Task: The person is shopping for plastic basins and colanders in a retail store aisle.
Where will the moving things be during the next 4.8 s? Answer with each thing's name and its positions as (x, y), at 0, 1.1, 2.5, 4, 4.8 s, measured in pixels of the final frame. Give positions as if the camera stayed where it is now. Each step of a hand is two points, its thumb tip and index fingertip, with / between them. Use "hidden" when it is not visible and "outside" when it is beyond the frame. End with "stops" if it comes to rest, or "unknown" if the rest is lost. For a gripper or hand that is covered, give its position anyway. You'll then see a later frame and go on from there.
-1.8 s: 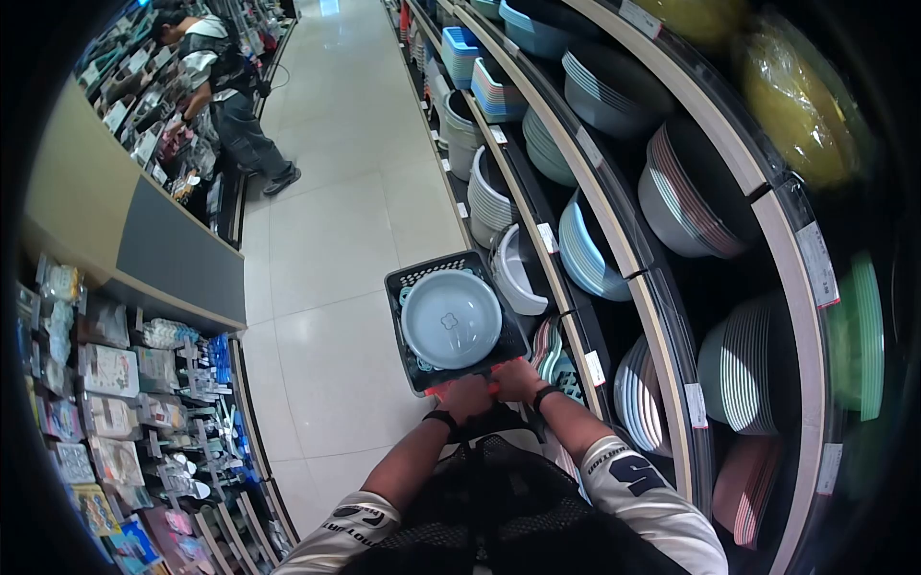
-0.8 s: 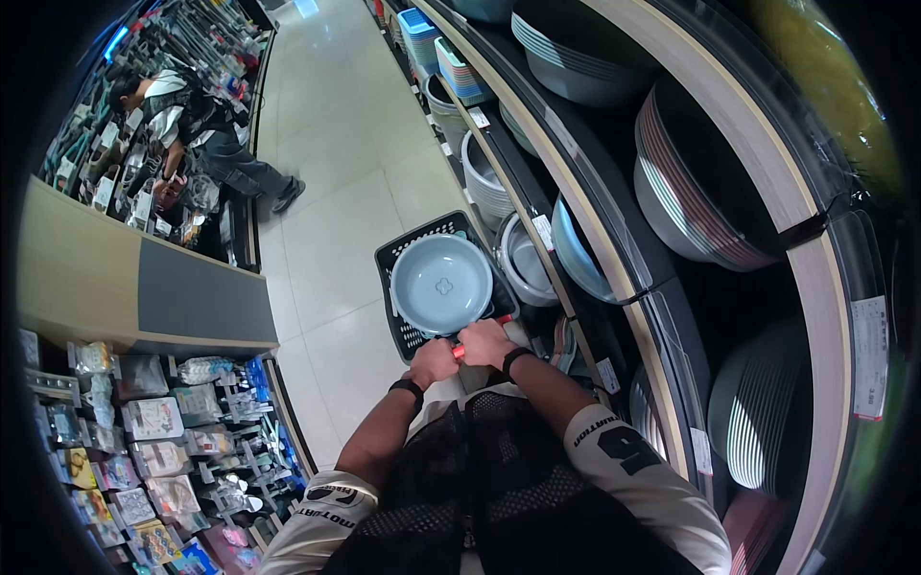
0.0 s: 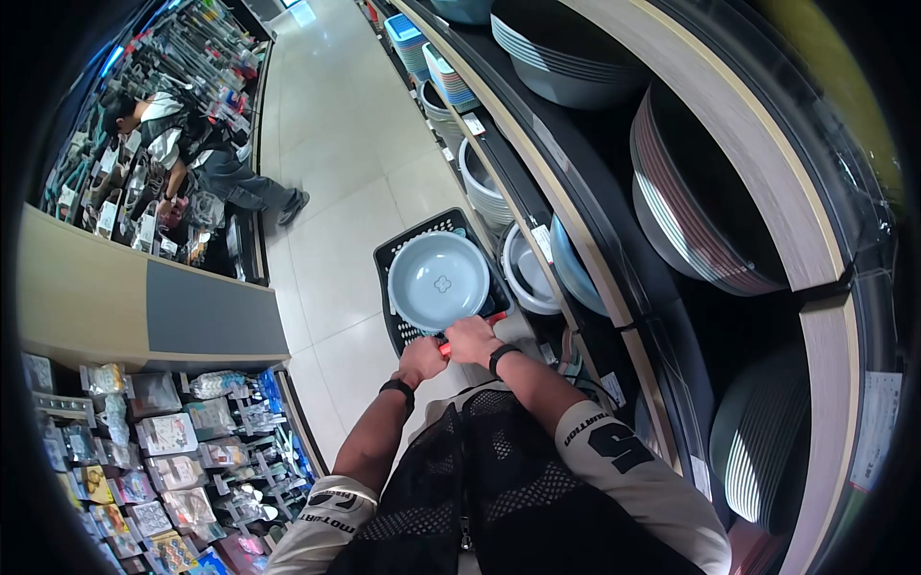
black shopping cart with red handle: (440, 286) (420, 248) (388, 224) (386, 158) (381, 139)
left hand: (445, 355)/(442, 354) (428, 315)/(425, 312) (414, 282)/(410, 283) (385, 212)/(383, 215) (379, 188)/(378, 191)
right hand: (458, 347)/(458, 343) (442, 307)/(442, 303) (423, 280)/(429, 272) (394, 205)/(396, 202) (387, 180)/(391, 177)

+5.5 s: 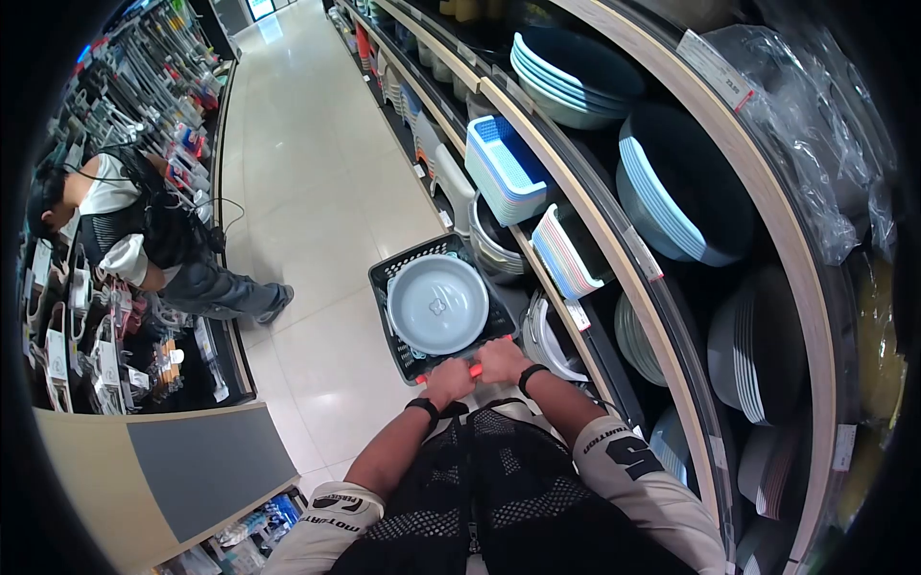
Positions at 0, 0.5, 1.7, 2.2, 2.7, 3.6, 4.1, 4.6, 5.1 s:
black shopping cart with red handle: (439, 308) (431, 300) (423, 266) (428, 251) (432, 243) (432, 238) (425, 250) (418, 248) (416, 248)
left hand: (473, 379)/(466, 376) (466, 370)/(461, 368) (453, 337)/(449, 335) (448, 322)/(443, 321) (447, 316)/(438, 317) (443, 323)/(442, 322) (439, 324)/(434, 319) stops
right hand: (481, 375)/(488, 365) (474, 366)/(483, 358) (460, 331)/(469, 323) (458, 315)/(463, 310) (455, 312)/(459, 307) (437, 289)/(434, 278) outside (390, 25)/(377, 56) (389, 38)/(398, 30)

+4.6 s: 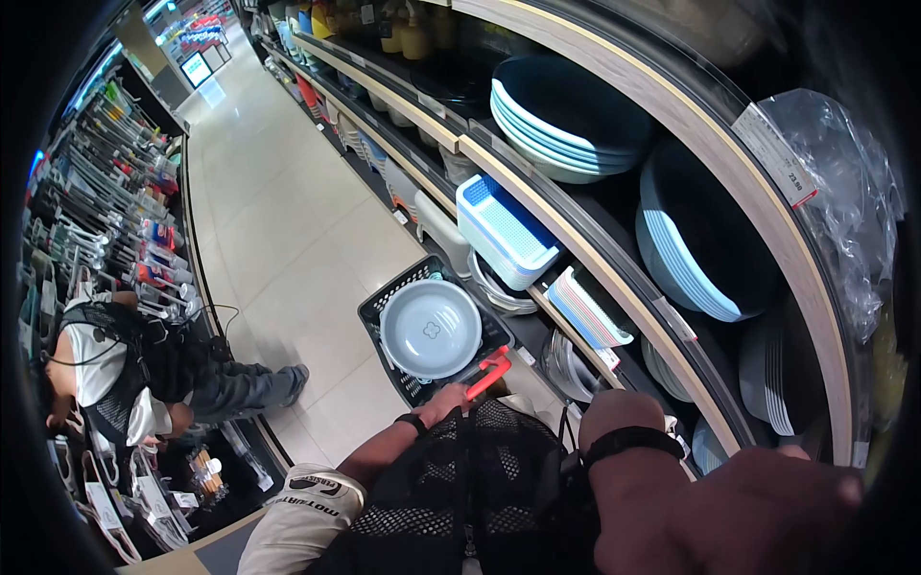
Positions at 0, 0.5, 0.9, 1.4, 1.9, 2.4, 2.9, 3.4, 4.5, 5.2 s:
light blue plastic colander: (714, 227) (714, 227) (714, 227) (714, 227) (701, 230) (707, 229) (720, 232) (697, 257) (410, 344) (404, 340)
left hand: (475, 403)/(468, 398) (471, 404)/(466, 398) (469, 405)/(464, 399) (466, 406)/(464, 400) (467, 407)/(464, 400) (471, 406)/(463, 400) (472, 408)/(463, 402) (470, 407)/(463, 401) (367, 359)/(378, 353) (333, 375)/(347, 363)
right hand: outside outside outside outside/(759, 564) (715, 296)/(726, 282) (742, 287)/(744, 293) (772, 297)/(782, 289) (739, 387)/(771, 363) (469, 433)/(491, 344) (472, 394)/(501, 338)

